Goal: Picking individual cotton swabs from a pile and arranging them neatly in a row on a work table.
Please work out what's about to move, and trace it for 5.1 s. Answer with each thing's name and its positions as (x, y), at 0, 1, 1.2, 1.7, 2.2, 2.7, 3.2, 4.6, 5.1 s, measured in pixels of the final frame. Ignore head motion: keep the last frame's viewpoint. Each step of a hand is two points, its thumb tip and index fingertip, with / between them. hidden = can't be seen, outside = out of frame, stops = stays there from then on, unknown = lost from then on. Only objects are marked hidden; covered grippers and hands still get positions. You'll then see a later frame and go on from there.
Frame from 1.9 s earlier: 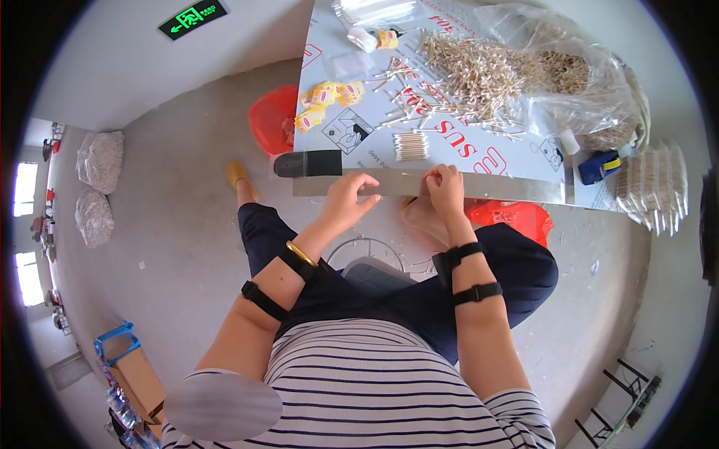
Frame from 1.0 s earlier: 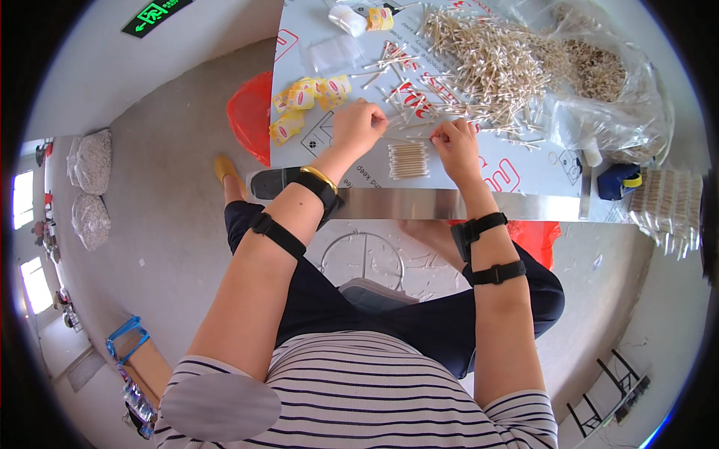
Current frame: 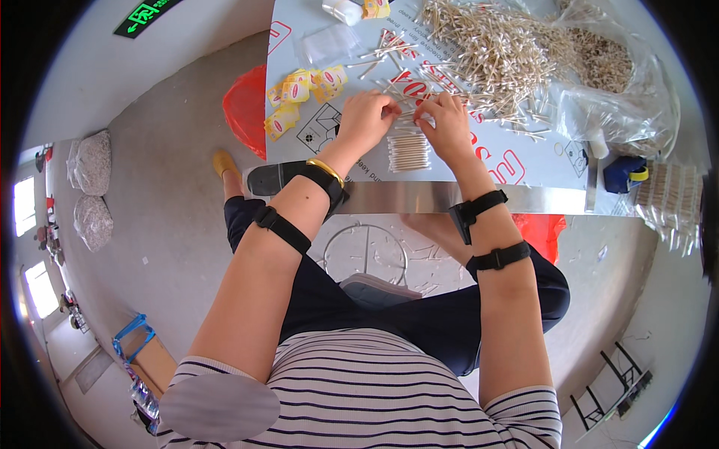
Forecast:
left hand: (393, 116)/(395, 112) (385, 130)/(391, 111) (394, 113)/(390, 99) (374, 98)/(370, 98) (370, 110)/(368, 109) (362, 110)/(361, 107) (385, 100)/(394, 90) (389, 108)/(390, 106) (380, 112)/(391, 101)
right hand: (419, 122)/(417, 117) (434, 114)/(437, 106) (424, 107)/(436, 100) (428, 103)/(434, 101) (414, 102)/(416, 96) (421, 112)/(423, 106) (422, 110)/(425, 107) (421, 101)/(420, 97) (417, 99)/(421, 96)

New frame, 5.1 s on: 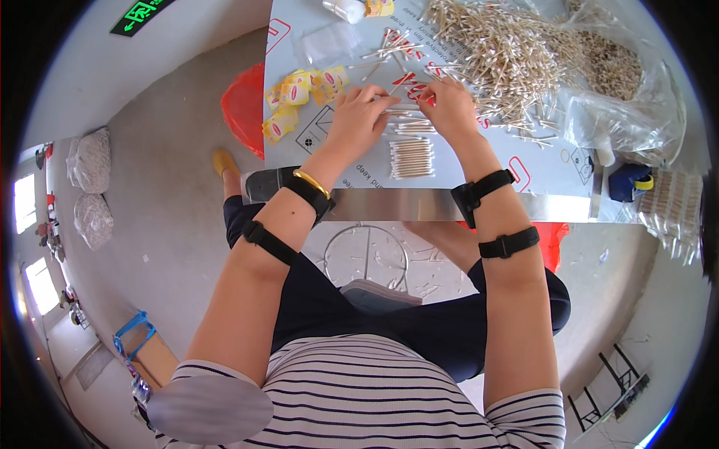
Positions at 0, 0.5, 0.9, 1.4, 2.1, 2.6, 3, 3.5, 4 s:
wooden cotton swab: hidden hidden hidden hidden hidden hidden (416, 125) (404, 152) (396, 213)
left hand: (383, 115)/(395, 104) (379, 116)/(386, 106) (395, 87)/(394, 81) (380, 113)/(385, 101) (371, 124)/(366, 95) (389, 142)/(371, 106) (394, 143)/(375, 106) (387, 156)/(381, 149) (375, 213)/(368, 210)
right hand: (422, 101)/(426, 98) (431, 102)/(421, 102) (431, 111)/(427, 104) (441, 96)/(436, 83) (446, 109)/(443, 99) (440, 126)/(440, 120) (434, 126)/(434, 121) (422, 160)/(424, 153) (413, 225)/(414, 216)

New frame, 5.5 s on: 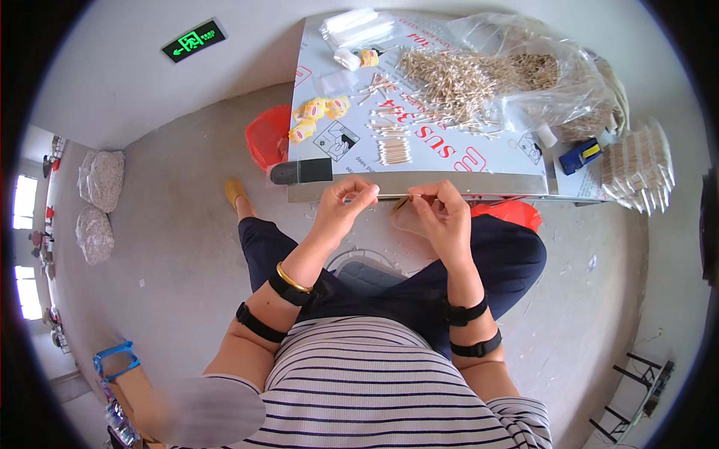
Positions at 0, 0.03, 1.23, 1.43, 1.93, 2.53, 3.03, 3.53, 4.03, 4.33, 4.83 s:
wooden cotton swab: hidden hidden hidden hidden hidden hidden hidden (390, 133) (370, 153) (369, 165) (389, 174)
left hand: (374, 189)/(372, 200) (375, 190)/(372, 200) (370, 190)/(369, 176) (375, 197)/(372, 182) (374, 157)/(366, 137) (380, 156)/(368, 132) (382, 149)/(369, 124) (383, 136)/(377, 128) (363, 154)/(361, 154) (359, 165)/(359, 169) (382, 176)/(378, 167)
right hand: (415, 200)/(415, 193) (416, 201)/(416, 194) (532, 198)/(535, 188) (427, 186)/(431, 168) (416, 153)/(418, 137) (421, 145)/(418, 131) (410, 136)/(408, 125) (404, 136)/(403, 134) (404, 175)/(410, 168) (398, 179)/(406, 178) (410, 185)/(413, 181)

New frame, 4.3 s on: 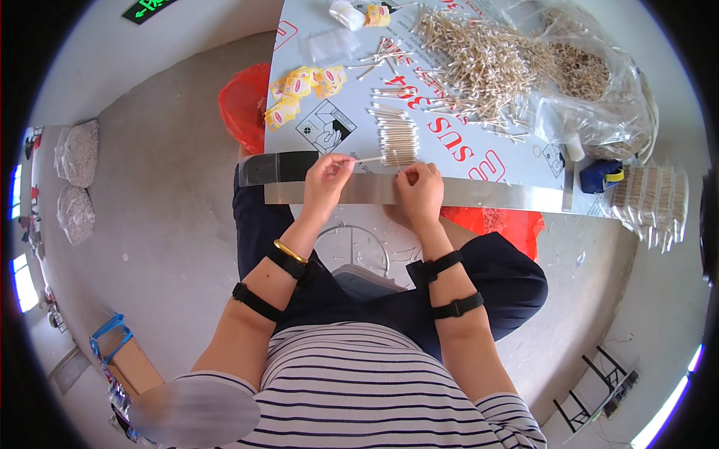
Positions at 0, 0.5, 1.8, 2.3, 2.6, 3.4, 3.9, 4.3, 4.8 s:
wooden cotton swab: (365, 161) (389, 173) hidden hidden hidden hidden hidden hidden hidden
wooden cotton swab: (399, 168) (402, 184) hidden hidden hidden hidden hidden hidden hidden
left hand: (352, 162)/(351, 164) (379, 174)/(376, 164) (195, 243)/(195, 226) (378, 126)/(366, 94) (398, 130)/(380, 95) (392, 127)/(363, 95) (392, 134)/(364, 100) unknown
right hand: (398, 174)/(408, 174) (412, 187)/(416, 184) (412, 155)/(411, 150) (401, 98)/(394, 83) (402, 101)/(389, 89) (430, 132)/(424, 111) (417, 126)/(412, 102) (422, 131)/(422, 107) (418, 129)/(418, 105)

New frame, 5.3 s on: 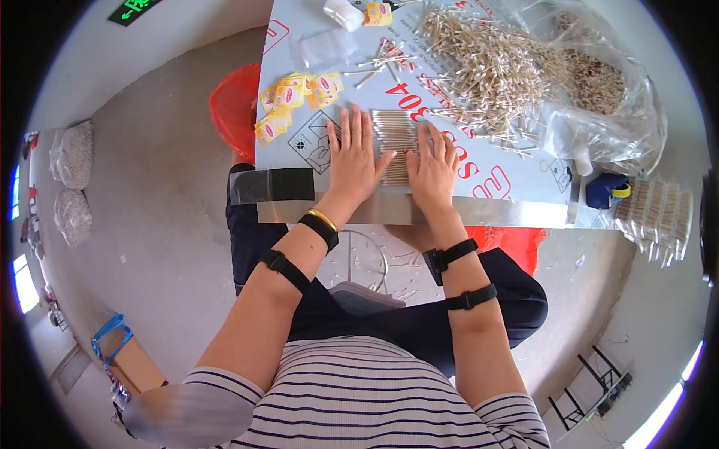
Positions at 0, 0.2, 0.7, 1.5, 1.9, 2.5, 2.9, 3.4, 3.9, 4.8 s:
wooden cotton swab: hidden hidden hidden hidden hidden (390, 139) (397, 183) (420, 318) (418, 365) (488, 218)
left hand: (393, 151)/(363, 112) (395, 152)/(364, 113) (391, 153)/(363, 115) (374, 159)/(365, 129) (368, 165)/(382, 148) (373, 162)/(376, 148) (377, 189)/(372, 185) (379, 313)/(378, 307) (391, 352)/(404, 331) (370, 217)/(373, 201)
right hand: (408, 153)/(422, 128) (405, 151)/(419, 126) (416, 165)/(432, 138) (409, 152)/(410, 139) (395, 140)/(392, 139) (396, 139)/(395, 136) (396, 192)/(397, 184) (411, 318)/(410, 313) (419, 368)/(420, 379) (480, 222)/(486, 211)

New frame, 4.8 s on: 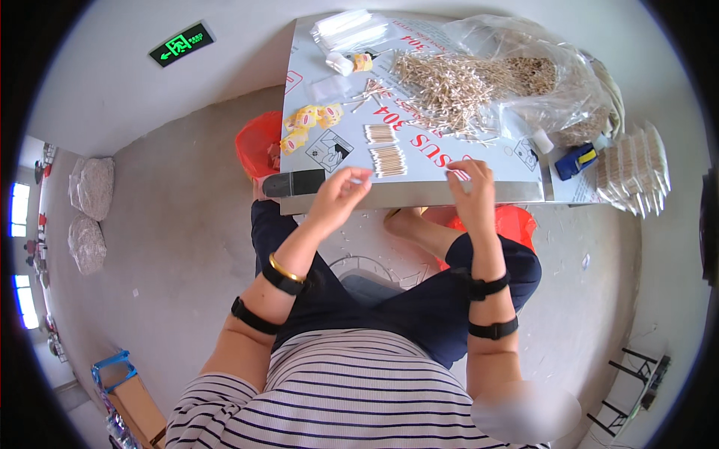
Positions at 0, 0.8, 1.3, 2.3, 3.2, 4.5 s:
left hand: (368, 182)/(370, 177) (359, 117)/(355, 113) (374, 120)/(371, 120) (354, 106)/(350, 104) (362, 114)/(360, 112) (357, 127)/(354, 107)
right hand: (452, 176)/(454, 167) (390, 115)/(393, 114) (418, 116)/(421, 115) (387, 105)/(386, 99) (382, 110)/(380, 108) (383, 112)/(377, 110)

